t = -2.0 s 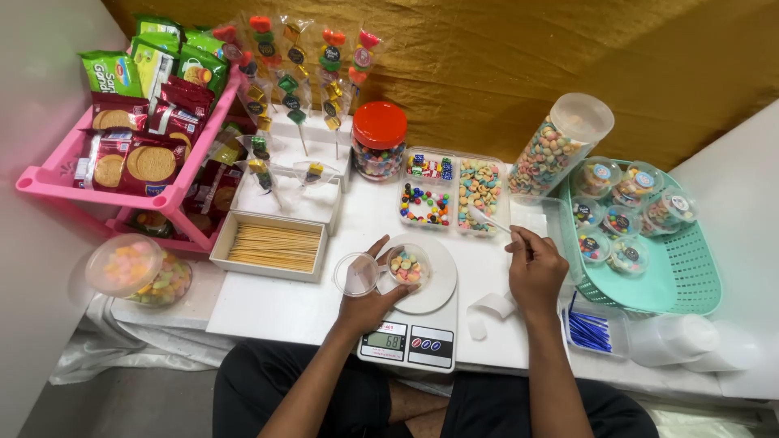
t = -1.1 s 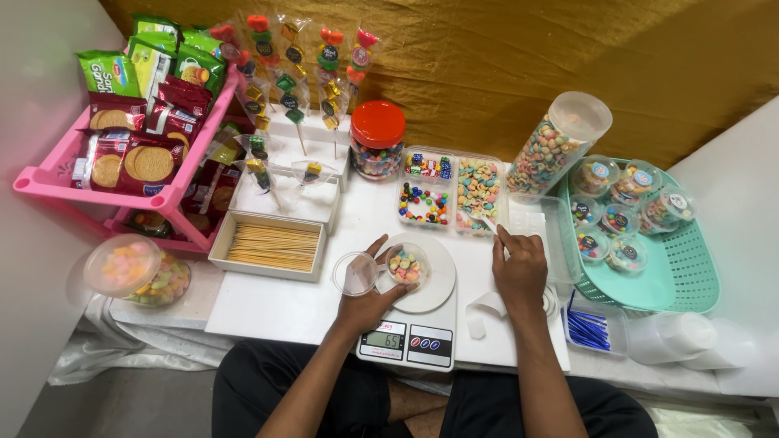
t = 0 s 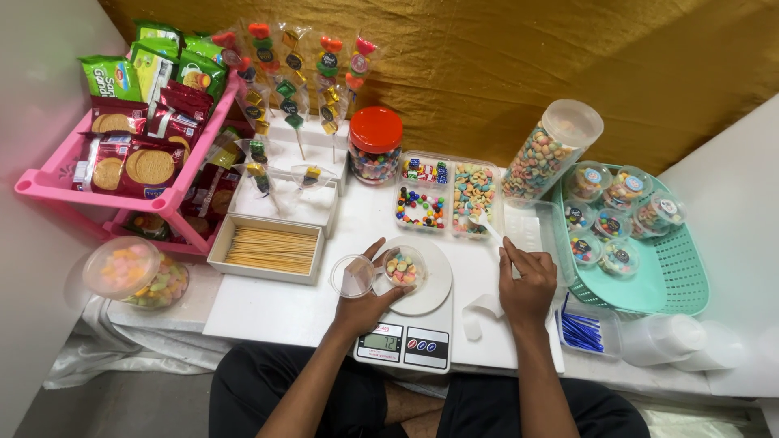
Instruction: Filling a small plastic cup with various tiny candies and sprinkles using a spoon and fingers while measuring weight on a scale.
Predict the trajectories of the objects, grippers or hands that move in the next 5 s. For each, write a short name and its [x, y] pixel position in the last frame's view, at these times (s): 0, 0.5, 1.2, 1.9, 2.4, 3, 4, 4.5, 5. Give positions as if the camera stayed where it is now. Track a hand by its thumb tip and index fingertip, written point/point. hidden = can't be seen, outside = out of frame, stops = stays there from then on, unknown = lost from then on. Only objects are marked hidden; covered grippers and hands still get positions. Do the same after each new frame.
white plastic spoon: [493, 231] [479, 242] [434, 271] [435, 270] [493, 229] [503, 228] [498, 228] [487, 236] [486, 237]
right hand: [502, 249]/[504, 239] [494, 258]/[494, 246] [466, 296]/[454, 277] [466, 279]/[460, 273] [519, 251]/[518, 242] [516, 243]/[514, 231] [508, 246]/[505, 237] [492, 247]/[492, 239] [486, 247]/[489, 239]

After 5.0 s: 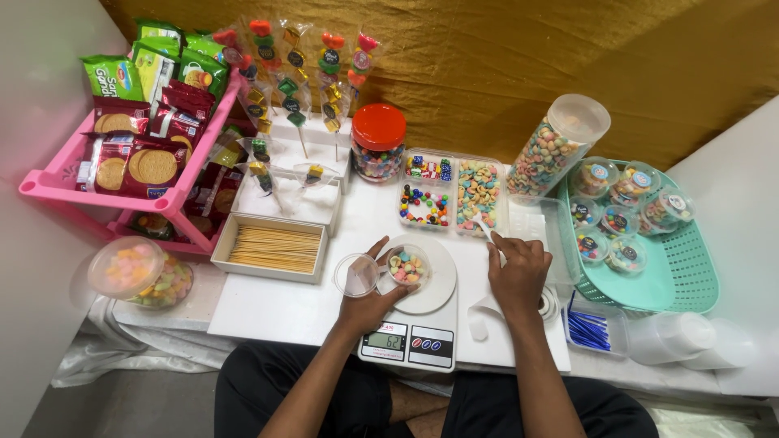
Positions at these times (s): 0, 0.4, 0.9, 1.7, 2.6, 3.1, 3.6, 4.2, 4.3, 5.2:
white plastic spoon: [488, 234] [490, 235] [492, 233] [481, 240] [440, 261] [439, 268] [508, 232] [500, 223] [501, 227] [489, 229]
right hand: [489, 244]/[492, 236] [493, 245]/[493, 237] [499, 246]/[498, 237] [497, 261]/[497, 249] [467, 278]/[461, 270] [463, 280]/[457, 274] [526, 249]/[523, 239] [517, 241]/[508, 232] [514, 241]/[507, 232] [489, 242]/[493, 232]

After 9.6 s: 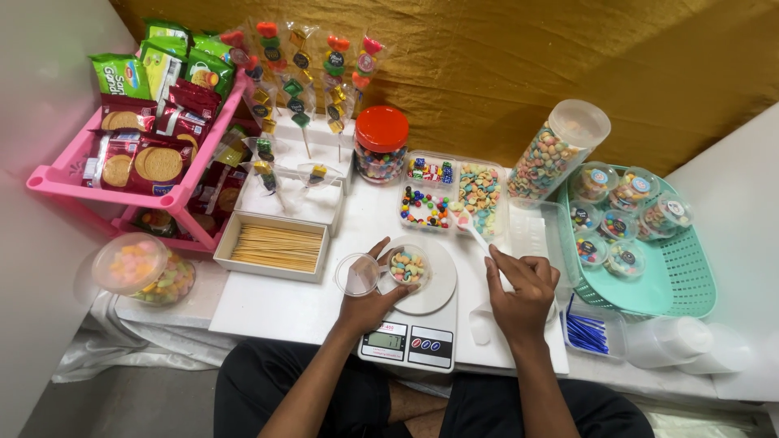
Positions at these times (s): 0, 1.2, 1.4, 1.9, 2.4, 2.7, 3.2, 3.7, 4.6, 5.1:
white plastic spoon: [481, 241] [439, 273] [441, 272] [443, 271] [442, 265] [441, 271] [439, 272] [490, 240] [496, 241] [495, 236]
right hand: [488, 257]/[489, 247] [465, 285]/[457, 281] [466, 285]/[458, 280] [469, 284]/[462, 279] [470, 284]/[466, 276] [465, 288]/[461, 280] [465, 287]/[459, 281] [506, 259]/[509, 249] [495, 257]/[501, 249] [495, 259]/[500, 248]

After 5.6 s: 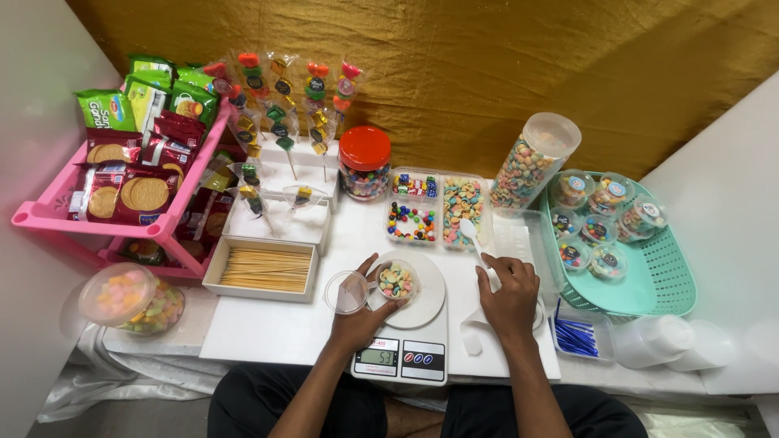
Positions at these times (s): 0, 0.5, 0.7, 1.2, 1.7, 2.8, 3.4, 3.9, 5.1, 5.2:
small clear plastic cup with hinged lid: [396, 281] [395, 282] [395, 283] [405, 292] [407, 295] [410, 287] stops
left hand: [406, 306]/[375, 259] [407, 306]/[374, 259] [408, 308]/[374, 259] [415, 315]/[401, 268] [416, 318]/[402, 268] [363, 282]/[363, 259] [377, 275]/[372, 244] [411, 297]/[420, 275] [404, 301]/[404, 262] [404, 300]/[404, 262]
right hand: [480, 267]/[484, 256] [453, 275]/[461, 254] [422, 301]/[433, 260] [405, 315]/[414, 268] [401, 317]/[411, 266] [405, 308]/[423, 261] [408, 306]/[427, 258] [409, 305]/[431, 253] [416, 301]/[425, 277] [416, 302]/[425, 278]

